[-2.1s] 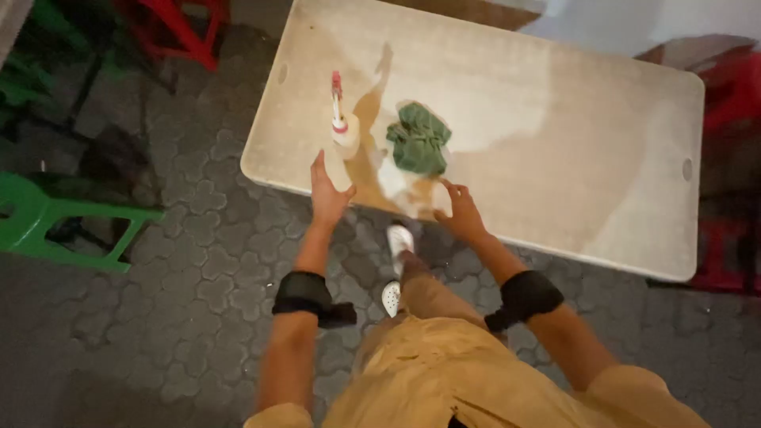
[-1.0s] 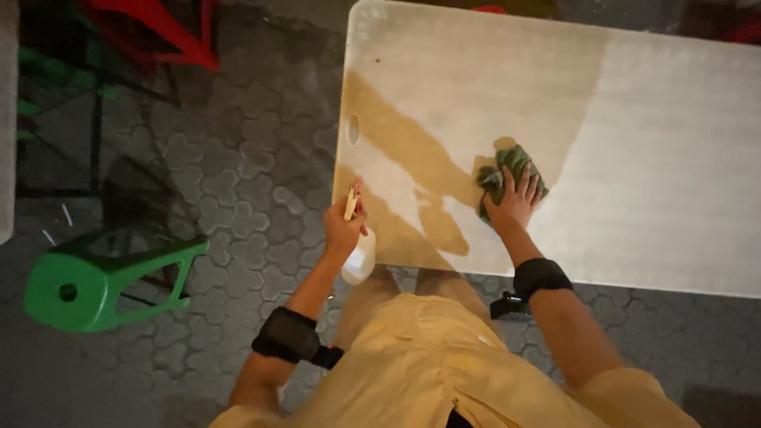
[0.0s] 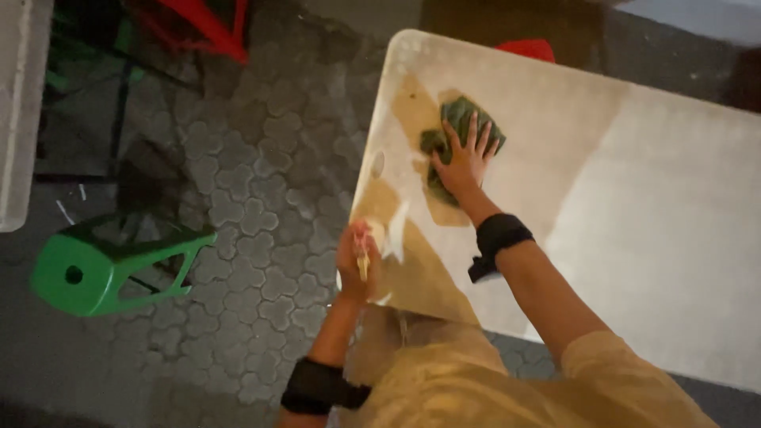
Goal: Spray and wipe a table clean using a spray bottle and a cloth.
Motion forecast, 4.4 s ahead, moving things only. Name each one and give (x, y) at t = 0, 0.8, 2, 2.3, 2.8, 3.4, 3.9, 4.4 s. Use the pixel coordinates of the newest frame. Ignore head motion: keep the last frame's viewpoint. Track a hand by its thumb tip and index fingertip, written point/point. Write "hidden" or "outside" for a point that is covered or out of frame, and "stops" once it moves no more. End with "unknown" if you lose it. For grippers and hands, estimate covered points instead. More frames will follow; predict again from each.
white spray bottle with pink nozzle: (366, 246) (348, 280) (355, 252) (362, 251) (457, 263) (489, 228) (484, 215) (495, 238)
green cloth: (460, 143) (378, 208) (403, 80) (396, 159) (404, 173) (390, 195) (383, 198) (421, 76)
left hand: (366, 235)/(362, 221) (343, 276)/(351, 267) (353, 241)/(347, 229) (375, 244)/(368, 227) (456, 288)/(465, 232) (402, 222)/(405, 185) (408, 207)/(396, 168) (443, 93)/(453, 59)
right hand: (433, 156)/(445, 120) (371, 239)/(359, 206) (380, 95)/(383, 56) (382, 186)/(390, 144) (440, 254)/(460, 223) (481, 222)/(480, 185) (479, 219)/(477, 197) (491, 244)/(494, 216)

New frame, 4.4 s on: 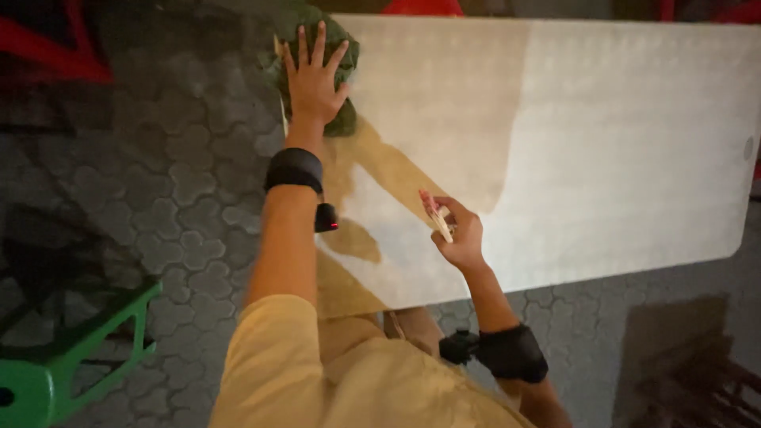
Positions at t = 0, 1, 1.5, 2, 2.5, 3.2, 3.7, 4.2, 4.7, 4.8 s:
white spray bottle with pink nozzle: (444, 228) (443, 261) (445, 285) (440, 216) (441, 210) (451, 246) (456, 183) (456, 149) (462, 206) (469, 226)
green cloth: (315, 71) (325, 267) (318, 280) (317, 115) (312, 82) (320, 297) (337, 148) (338, 58) (371, 241) (380, 265)
left hand: (346, 78)/(344, 39) (356, 273)/(350, 237) (327, 290)/(327, 262) (350, 113)/(333, 73) (351, 101)/(340, 53) (349, 299)/(337, 274) (373, 142)/(365, 105) (368, 63)/(366, 24) (391, 225)/(386, 197) (400, 251)/(394, 228)
right hand: (441, 232)/(437, 203) (441, 265)/(428, 240) (441, 292)/(428, 284) (436, 225)/(423, 205) (437, 211)/(432, 194) (445, 245)/(453, 216) (455, 184)/(458, 162) (456, 149)/(452, 146) (459, 198)/(466, 178) (465, 221)/(469, 209)

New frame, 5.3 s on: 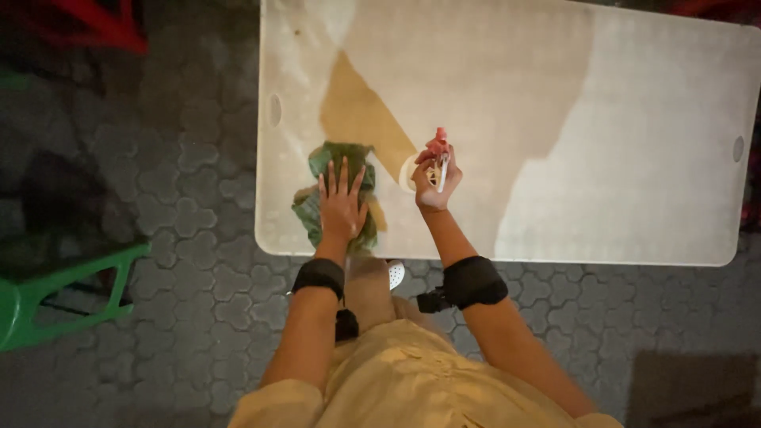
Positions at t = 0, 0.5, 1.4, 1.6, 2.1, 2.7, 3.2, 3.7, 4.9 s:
white spray bottle with pink nozzle: (426, 169) (438, 82) (460, 157) (465, 191) (463, 149) (459, 99) (471, 114) (490, 220) (528, 206)
green cloth: (337, 196) (348, 41) (357, 159) (358, 201) (361, 173) (367, 17) (367, 108) (370, 220) (369, 133)
left hand: (365, 201)/(360, 163) (382, 46)/(373, 1) (386, 171)/(384, 135) (391, 211)/(384, 179) (395, 183)/(386, 144) (399, 9)/outside (397, 123)/(392, 86) (393, 240)/(390, 213) (405, 130)/(384, 94)
right hand: (425, 161)/(426, 146) (436, 75)/(442, 60) (458, 149)/(461, 133) (465, 184)/(466, 170) (462, 142)/(465, 124) (483, 81)/(478, 72) (471, 112)/(473, 94) (484, 218)/(490, 196) (517, 210)/(512, 190)

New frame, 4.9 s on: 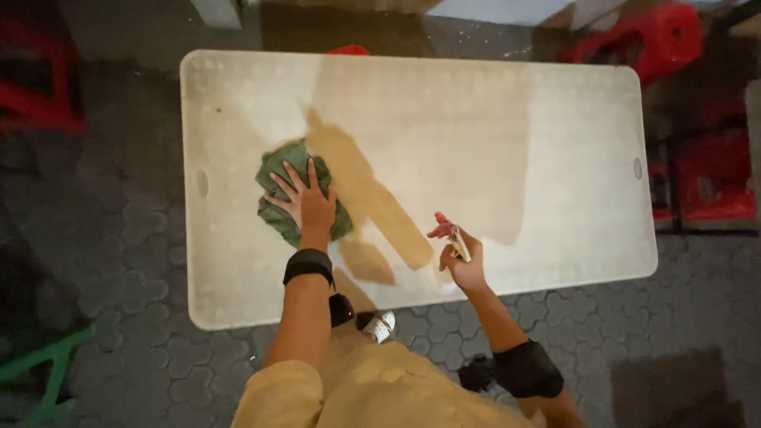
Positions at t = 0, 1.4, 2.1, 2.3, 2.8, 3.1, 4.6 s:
white spray bottle with pink nozzle: (452, 250) (428, 223) (429, 229) (428, 219) (416, 180) (416, 177) (432, 246)
green cloth: (300, 194) (295, 237) (287, 249) (282, 207) (273, 113) (275, 90) (322, 240)
left hand: (335, 187)/(309, 157) (326, 249)/(321, 217) (320, 248)/(311, 220) (312, 210)/(302, 178) (304, 120)/(290, 85) (301, 92)/(297, 60) (355, 253)/(348, 219)
right hand: (443, 255)/(435, 236) (422, 220)/(423, 193) (427, 226)/(432, 208) (424, 217)/(428, 201) (416, 184)/(421, 164) (415, 178)/(419, 170) (431, 239)/(433, 226)

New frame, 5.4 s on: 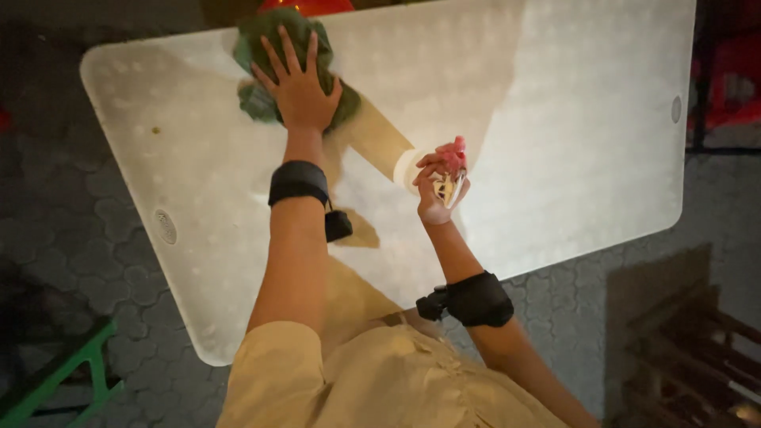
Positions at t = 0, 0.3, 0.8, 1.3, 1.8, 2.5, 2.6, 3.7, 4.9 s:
white spray bottle with pink nozzle: (430, 174) (435, 171) (454, 222) (466, 255) (459, 224) (466, 114) (470, 114) (501, 225) (489, 112)
green cloth: (293, 71) (293, 69) (330, 201) (349, 261) (349, 201) (331, 53) (339, 50) (385, 241) (358, 43)
left hand: (337, 74)/(313, 30) (338, 80)/(322, 34) (365, 228)/(365, 191) (387, 274)/(377, 246) (385, 200)/(373, 171) (375, 37)/outside (379, 39)/outside (419, 254)/(406, 221) (400, 38)/outside
right hand: (427, 175)/(434, 152) (427, 173)/(426, 171) (452, 210)/(457, 197) (463, 249)/(471, 233) (462, 214)/(466, 199) (461, 111)/(459, 113) (465, 109)/(465, 108) (499, 219)/(505, 204) (491, 96)/(498, 74)

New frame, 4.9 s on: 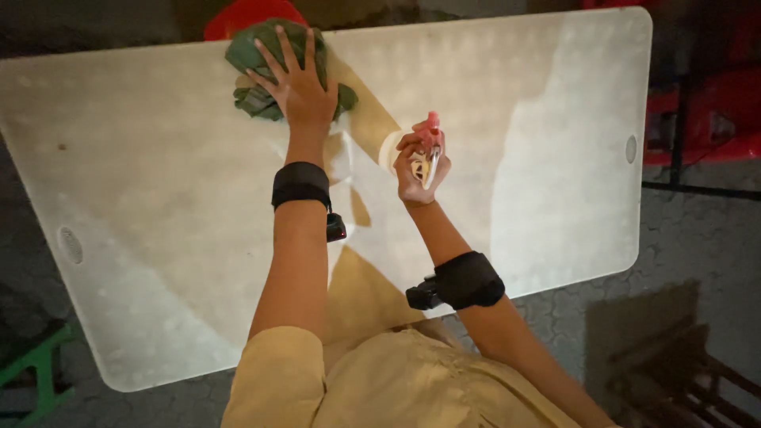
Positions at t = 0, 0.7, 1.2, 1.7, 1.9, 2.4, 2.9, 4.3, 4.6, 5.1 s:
white spray bottle with pink nozzle: (411, 155) (450, 259) (492, 326) (509, 348) (502, 284) (503, 231) (507, 246) (498, 170) (496, 158) (492, 155)
green cloth: (285, 74) (335, 261) (328, 285) (309, 225) (292, 162) (295, 72) (358, 222) (339, 69) (347, 54) (394, 174)
left hand: (334, 70)/(310, 27) (363, 284)/(371, 253) (360, 296)/(361, 273) (348, 230)/(325, 201) (336, 167)/(307, 133) (332, 96)/(339, 51) (374, 255)/(391, 221) (383, 79)/(361, 31) (385, 58)/(383, 3) (411, 216)/(426, 177)
right hand: (414, 138)/(420, 117) (447, 252)/(444, 237) (486, 305)/(484, 297) (502, 342)/(495, 325) (494, 271)/(488, 268) (495, 232)/(491, 214) (503, 239)/(499, 222) (494, 173)/(499, 157) (496, 160)/(494, 147) (491, 148)/(497, 127)

